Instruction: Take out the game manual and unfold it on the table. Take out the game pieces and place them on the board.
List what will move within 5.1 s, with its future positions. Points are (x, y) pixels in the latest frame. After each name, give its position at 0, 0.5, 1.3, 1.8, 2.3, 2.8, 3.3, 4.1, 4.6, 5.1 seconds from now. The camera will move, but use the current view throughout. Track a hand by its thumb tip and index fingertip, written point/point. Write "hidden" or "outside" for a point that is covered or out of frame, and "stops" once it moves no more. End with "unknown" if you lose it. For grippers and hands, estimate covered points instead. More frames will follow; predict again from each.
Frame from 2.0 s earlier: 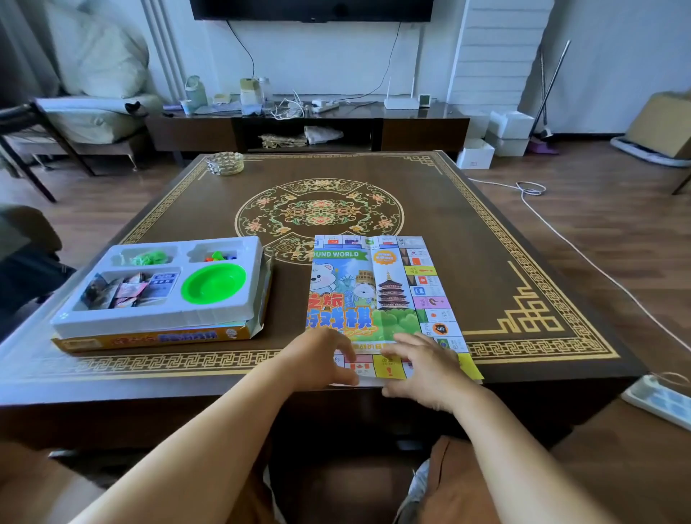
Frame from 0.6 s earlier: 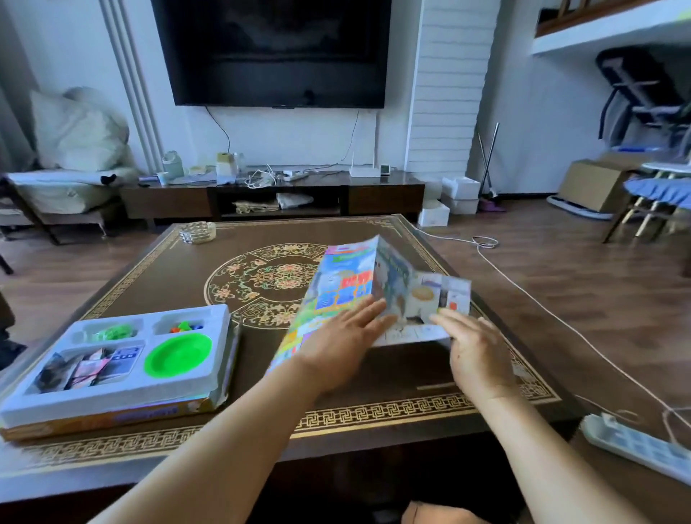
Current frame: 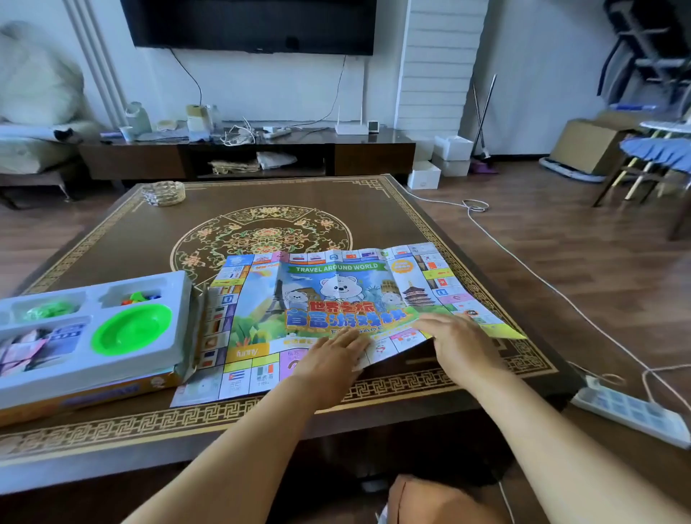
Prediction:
colorful paper game board: (343, 311) (348, 317) (353, 329) stops
small clear plastic bag: (48, 310) (48, 310) (48, 310) (48, 310) (48, 310) (48, 310) (103, 297) (203, 272) (309, 322) (309, 328)
green plastic game pieces: (50, 310) (50, 310) (50, 310) (50, 310) (50, 310) (50, 310) (103, 296) (203, 271) (306, 333) hidden
left hand: (362, 362)/(371, 327) (335, 369)/(324, 334) (335, 390)/(322, 351) (337, 390)/(321, 351) (310, 386)/(301, 356) (155, 313)/(148, 285) (53, 313)/(54, 293) (199, 268)/(190, 290) (292, 325)/(287, 324) (301, 327)/(308, 324)
right hand: (445, 326)/(408, 310) (373, 357)/(378, 322) (382, 377)/(386, 343) (383, 375)/(385, 342) (331, 379)/(335, 349) (165, 336)/(164, 305) (117, 313)/(117, 293) (195, 281)/(207, 273) (308, 317)/(306, 320) (316, 325)/(306, 318)

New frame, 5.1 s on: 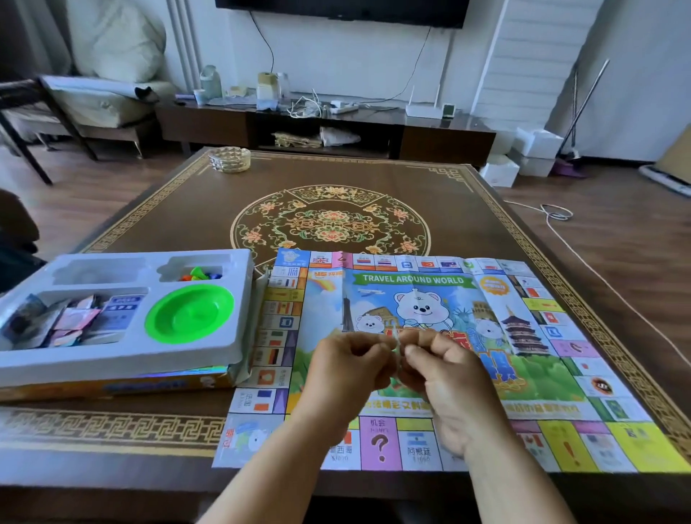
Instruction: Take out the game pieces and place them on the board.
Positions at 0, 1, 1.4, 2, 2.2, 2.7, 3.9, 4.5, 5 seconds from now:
small clear plastic bag: (397, 354) (388, 367) (400, 384) (415, 366) (447, 345) (489, 285) (499, 268) (361, 268) (393, 283)
green plastic game pieces: hidden hidden hidden (412, 377) (446, 350) (505, 285) (512, 298) stops
left hand: (385, 348)/(399, 350) (400, 359)/(396, 369) (408, 379)/(400, 385) (446, 391)/(427, 365) (470, 371)/(452, 352) (473, 277)/(490, 269) (489, 252)/(506, 242) (383, 285)/(376, 273) (464, 322)/(464, 322)
right hand: (403, 349)/(394, 339) (382, 363)/(388, 360) (395, 362)/(399, 375) (424, 347)/(422, 363) (459, 330)/(453, 339) (495, 287)/(485, 269) (488, 288)/(498, 265) (542, 335)/(528, 308) (488, 320)/(483, 310)

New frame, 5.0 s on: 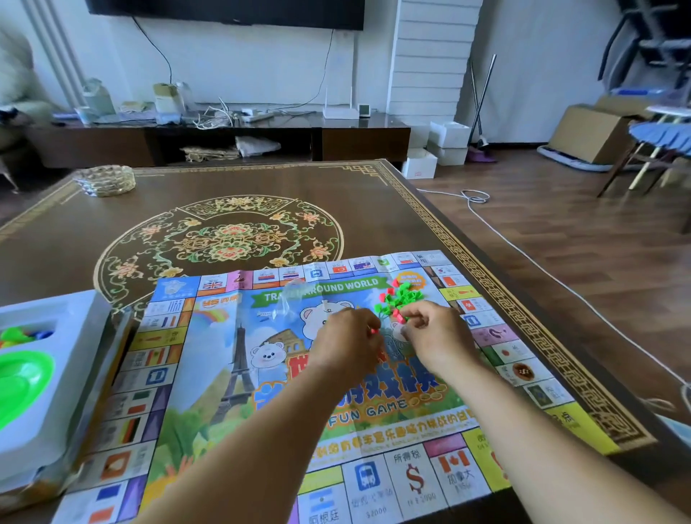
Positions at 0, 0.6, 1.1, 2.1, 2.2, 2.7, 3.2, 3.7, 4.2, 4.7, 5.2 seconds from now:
red plastic game pieces: (395, 313) (390, 294) (390, 294) (393, 288) (393, 288) (395, 310) (418, 327) (443, 345) stops
left hand: (376, 330)/(377, 329) (361, 323)/(362, 312) (421, 338)/(431, 340) (369, 295)/(373, 304) (367, 294)/(372, 303) (375, 299)/(382, 295) (395, 324)/(405, 323) (403, 308)/(411, 303) (384, 283)/(386, 285) (381, 281)/(380, 283) (412, 311)/(414, 325)
right hand: (403, 322)/(397, 311) (395, 321)/(395, 319) (450, 332)/(439, 332) (390, 315)/(395, 301) (390, 313)/(395, 299) (400, 306)/(393, 302) (418, 329)/(417, 328) (442, 308)/(432, 307) (401, 277)/(390, 270) (401, 278)/(386, 278) (440, 313)/(432, 313)

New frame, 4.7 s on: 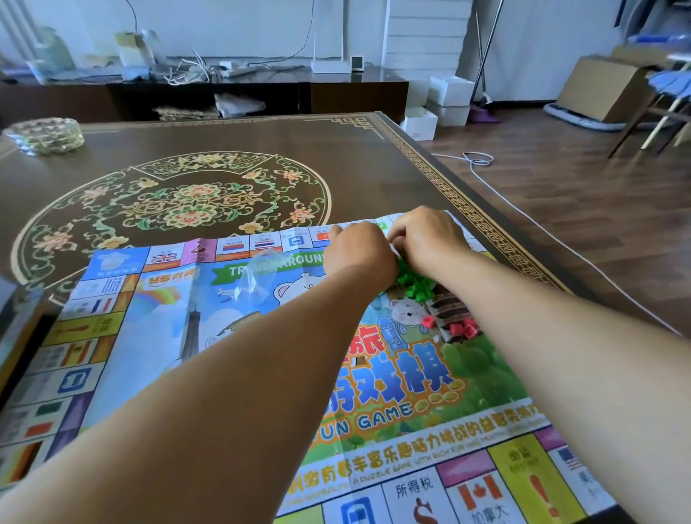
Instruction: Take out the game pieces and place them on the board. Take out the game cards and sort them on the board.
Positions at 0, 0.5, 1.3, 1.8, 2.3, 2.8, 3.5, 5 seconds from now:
small clear plastic bag: (260, 272) (260, 272) (260, 272) (260, 272) (260, 272) (260, 272) (242, 305) outside
green plastic game pieces: (412, 281) (412, 281) (412, 281) (417, 273) (414, 260) (400, 267) stops
left hand: (377, 248)/(375, 251) (417, 285)/(419, 302) (370, 303)/(369, 272) (418, 298)/(395, 287) (413, 284)/(398, 271) (390, 283)/(378, 250) (206, 328)/(221, 298) outside
right hand: (401, 244)/(383, 244) (453, 287)/(443, 288) (483, 305)/(459, 265) (421, 307)/(418, 243) (418, 291)/(402, 244) (393, 284)/(384, 242) (248, 337)/(210, 292) outside

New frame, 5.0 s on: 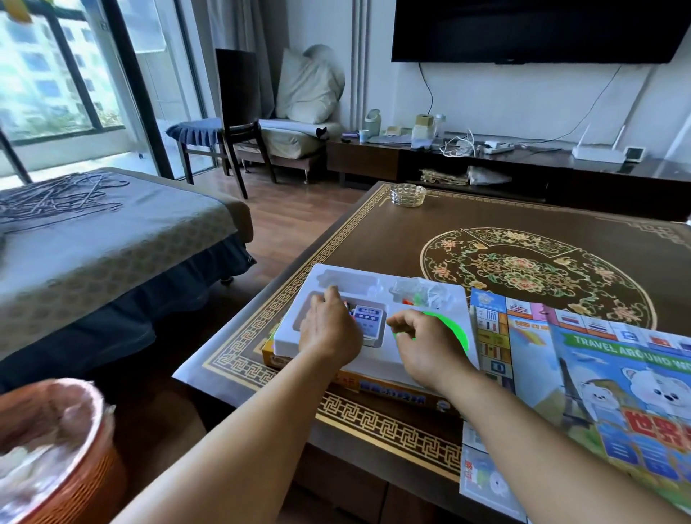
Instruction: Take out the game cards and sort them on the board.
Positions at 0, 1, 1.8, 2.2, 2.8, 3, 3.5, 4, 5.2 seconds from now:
stack of game cards with blue top card: (367, 321) (358, 327) (358, 334) (362, 308) (520, 372) (589, 431) (628, 465) (625, 457) outside
cardboard character cutouts: (349, 308) (348, 323) (348, 299) (347, 286) (498, 338) (563, 390) (597, 430) (547, 437) hidden
left hand: (348, 314)/(332, 287) (354, 320)/(324, 316) unknown
right hand: (400, 329)/(385, 319) (372, 332)/(369, 328) (379, 331)/(372, 328) (390, 308)/(382, 294) (527, 353)/(511, 362) (588, 402)/(582, 415) (620, 432)/(621, 451) (622, 436)/(614, 445) (686, 421)/(646, 402)

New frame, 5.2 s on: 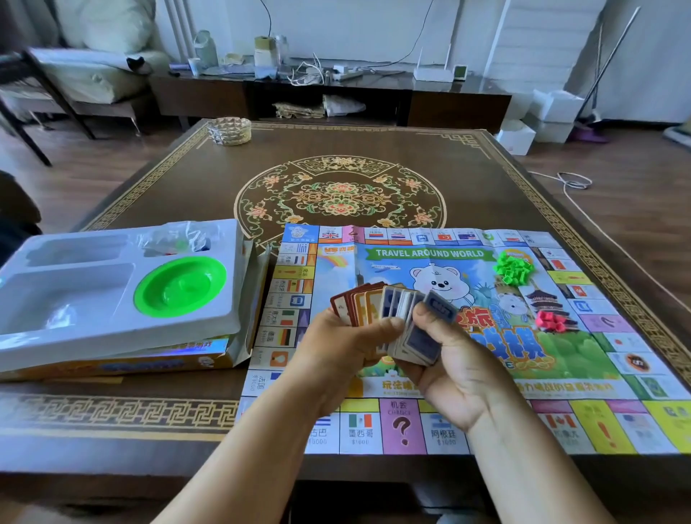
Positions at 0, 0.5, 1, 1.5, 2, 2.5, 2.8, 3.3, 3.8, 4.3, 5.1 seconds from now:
stack of game cards with blue top card: (421, 327) (429, 326) (437, 323) (441, 318) (446, 319) (438, 319) (436, 321) stops
red-bordered game cards: (356, 305) (363, 306) (369, 303) (370, 296) (373, 296) (374, 296) (368, 297) (363, 300) (364, 312) (354, 314) (353, 311)
left hand: (406, 326)/(401, 315) (400, 316)/(404, 315) (396, 306)/(399, 301) (389, 292)/(395, 291) (386, 290)/(393, 291) (392, 307)/(397, 301) (395, 316)/(397, 302) (382, 311)/(390, 302) (387, 310)/(393, 303) (394, 311)/(385, 291) (390, 310)/(395, 302)
right hand: (407, 310)/(390, 300) (412, 314)/(399, 300) (423, 308)/(409, 296) (429, 296)/(415, 296) (434, 294)/(426, 293) (427, 299)/(412, 293) (427, 301)/(411, 296) (418, 306)/(403, 297) (423, 306)/(408, 300) (416, 312)/(407, 294) (419, 309)/(407, 293)

